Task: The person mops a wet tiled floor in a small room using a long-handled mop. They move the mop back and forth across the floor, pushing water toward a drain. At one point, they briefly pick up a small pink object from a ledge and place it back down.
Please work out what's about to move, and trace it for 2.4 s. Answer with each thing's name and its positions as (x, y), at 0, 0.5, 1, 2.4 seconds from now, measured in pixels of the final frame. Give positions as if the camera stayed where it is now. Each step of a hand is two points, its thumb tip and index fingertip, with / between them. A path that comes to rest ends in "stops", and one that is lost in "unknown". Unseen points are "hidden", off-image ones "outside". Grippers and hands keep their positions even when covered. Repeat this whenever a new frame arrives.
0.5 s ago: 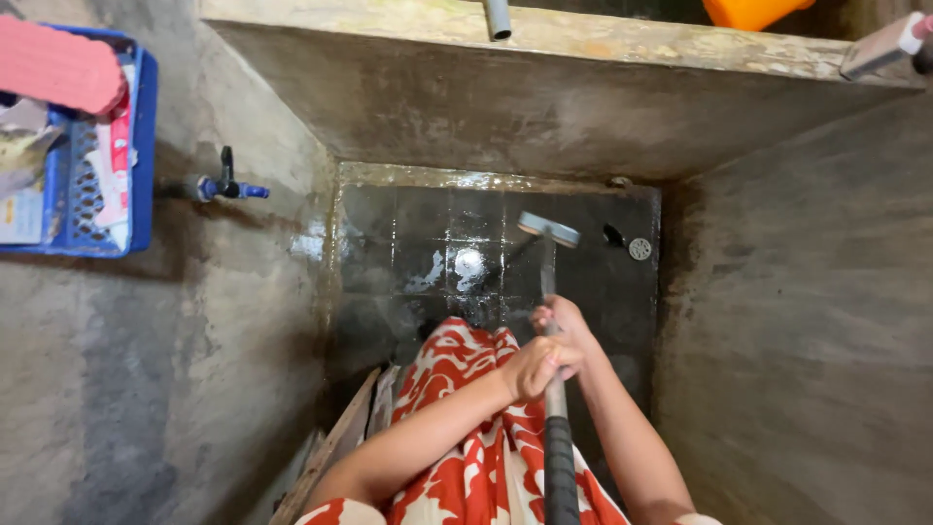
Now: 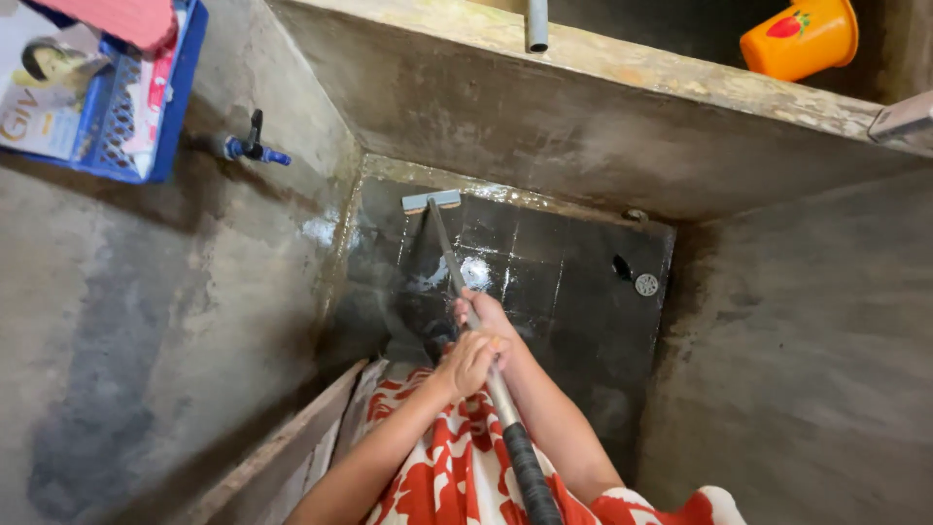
long-handled mop with grey brush head: (475, 328) (634, 413) (567, 432) (455, 423)
left hand: (496, 338)/(496, 366) (672, 452)/(655, 472) (593, 462)/(589, 490) (465, 435)/(467, 465)
right hand: (463, 289)/(462, 298) (616, 371)/(617, 382) (550, 379)/(555, 387) (444, 377)/(443, 384)

